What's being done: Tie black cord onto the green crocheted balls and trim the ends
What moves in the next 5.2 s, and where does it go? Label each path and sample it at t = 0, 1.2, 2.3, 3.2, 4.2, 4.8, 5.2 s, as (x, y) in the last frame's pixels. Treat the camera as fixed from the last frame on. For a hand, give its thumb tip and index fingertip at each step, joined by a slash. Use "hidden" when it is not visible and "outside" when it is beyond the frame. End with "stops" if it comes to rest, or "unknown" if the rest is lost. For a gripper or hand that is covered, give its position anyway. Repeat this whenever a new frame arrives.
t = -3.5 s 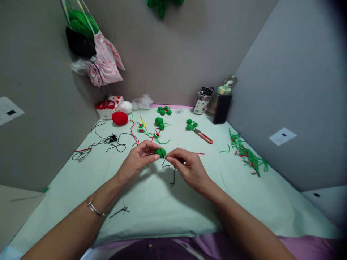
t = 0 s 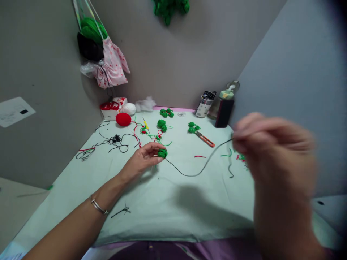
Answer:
left hand: (163, 158)/(164, 150) (165, 160)/(164, 152) (167, 159)/(166, 153) (165, 158)/(164, 151) (165, 159)/(164, 151) (167, 164)/(167, 154) (168, 164)/(168, 155)

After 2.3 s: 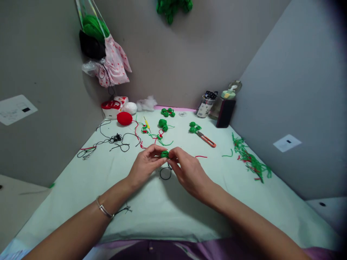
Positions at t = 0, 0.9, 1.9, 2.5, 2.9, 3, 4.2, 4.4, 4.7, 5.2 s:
black cord threaded on a needle: (166, 172) hidden (172, 166) (173, 170) (171, 171) (171, 171) (208, 148) (219, 141) (180, 161) (172, 164)

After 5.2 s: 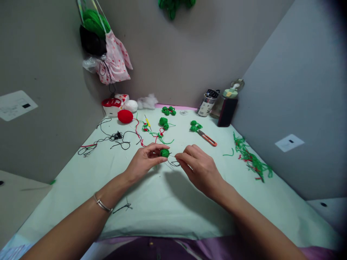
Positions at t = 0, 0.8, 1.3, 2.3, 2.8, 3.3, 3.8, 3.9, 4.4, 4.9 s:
small green crocheted ball: (165, 153) (167, 159) (166, 158) (168, 157) (167, 162) (170, 165) (161, 163) (163, 162) (166, 155) (168, 158)
black cord threaded on a needle: (173, 162) (171, 170) (171, 169) (169, 170) (169, 169) (179, 160) (188, 152) (191, 152) (197, 144) (192, 147)
left hand: (168, 159)/(170, 149) (171, 165)/(169, 155) (171, 165)/(167, 156) (171, 161)/(172, 154) (172, 167)/(169, 159) (175, 169)/(173, 163) (167, 155)/(170, 165) (166, 153)/(170, 164) (166, 154)/(174, 151) (169, 160)/(173, 147)
right hand: (182, 157)/(178, 163) (171, 161)/(172, 164) (174, 162)/(170, 163) (172, 164)/(174, 160) (172, 159)/(169, 160) (191, 139)/(191, 146) (207, 126)/(210, 131) (207, 128)/(210, 132) (206, 136)/(204, 134) (203, 136)/(196, 141)

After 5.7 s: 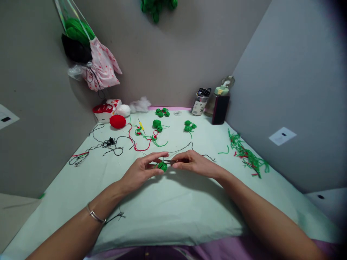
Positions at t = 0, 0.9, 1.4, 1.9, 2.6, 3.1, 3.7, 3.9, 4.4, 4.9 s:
small green crocheted ball: (163, 167) (148, 154) (145, 155) stops
black cord threaded on a needle: (185, 147) (176, 144) (179, 145) (165, 147) (171, 136) (175, 135) (168, 156) (163, 170) (158, 162) (168, 173)
orange thread snips: (175, 162) (171, 175) stops
left hand: (164, 171)/(169, 153) (153, 156)/(156, 141) (146, 148)/(148, 143) (144, 148)/(145, 143) (137, 143)/(138, 145) (138, 144)/(138, 146) (160, 163)/(162, 155) (158, 159)/(160, 155) (154, 150)/(152, 158) (163, 164)/(165, 166)
right hand: (173, 166)/(172, 170) (182, 159)/(179, 161) (202, 148)/(200, 154) (186, 146)/(183, 149) (202, 128)/(200, 127) (216, 122)/(217, 124) (177, 144)/(173, 149) (165, 159)/(162, 165) (161, 167)/(158, 169) (166, 159)/(167, 165)

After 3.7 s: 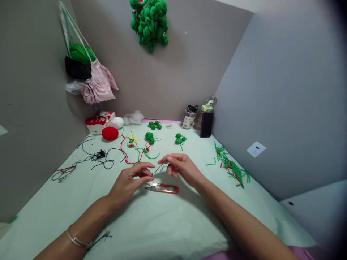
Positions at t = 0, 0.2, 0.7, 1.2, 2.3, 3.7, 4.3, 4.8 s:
green crocheted ball with yarn tail: (179, 141) (179, 141) (179, 141) (179, 141) (179, 141) (146, 169) (138, 159) (139, 161)
black cord threaded on a needle: (159, 169) (154, 183) (150, 175) (159, 186) (157, 174) (154, 186) (156, 186) (152, 186)
left hand: (151, 176)/(153, 168) (149, 172)/(151, 167) (146, 163)/(143, 171) (154, 177)/(156, 179) (142, 165)/(131, 165) (150, 170)/(146, 164) (136, 157)/(138, 158) (138, 158)/(140, 161)
right hand: (167, 157)/(164, 162) (156, 171)/(153, 178) (152, 180)/(149, 182) (157, 172)/(158, 178) (160, 173)/(161, 178) (148, 164)/(146, 166) (151, 169)/(149, 174) (148, 172)/(148, 177)

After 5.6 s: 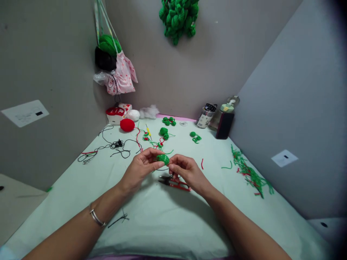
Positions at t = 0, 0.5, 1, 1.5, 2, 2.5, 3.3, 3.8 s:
green crocheted ball with yarn tail: (163, 160) (166, 166) (164, 165) (168, 170) (162, 171) (168, 166) (180, 160) (172, 165)
black cord threaded on a needle: (171, 178) (169, 180) (161, 180) (180, 160) (196, 157) (194, 157) (172, 166) (177, 166)
left hand: (165, 163)/(163, 155) (168, 170)/(166, 161) (168, 168)/(165, 162) (171, 172)/(169, 168) (164, 163)/(168, 169) (166, 171)/(174, 161) (166, 162)/(167, 166) (159, 155)/(153, 157)
right hand: (167, 165)/(169, 168) (168, 167)/(168, 165) (171, 163)/(169, 165) (194, 143)/(195, 147) (229, 136)/(235, 141) (212, 137)/(213, 136) (184, 150)/(186, 159) (177, 155)/(179, 164)

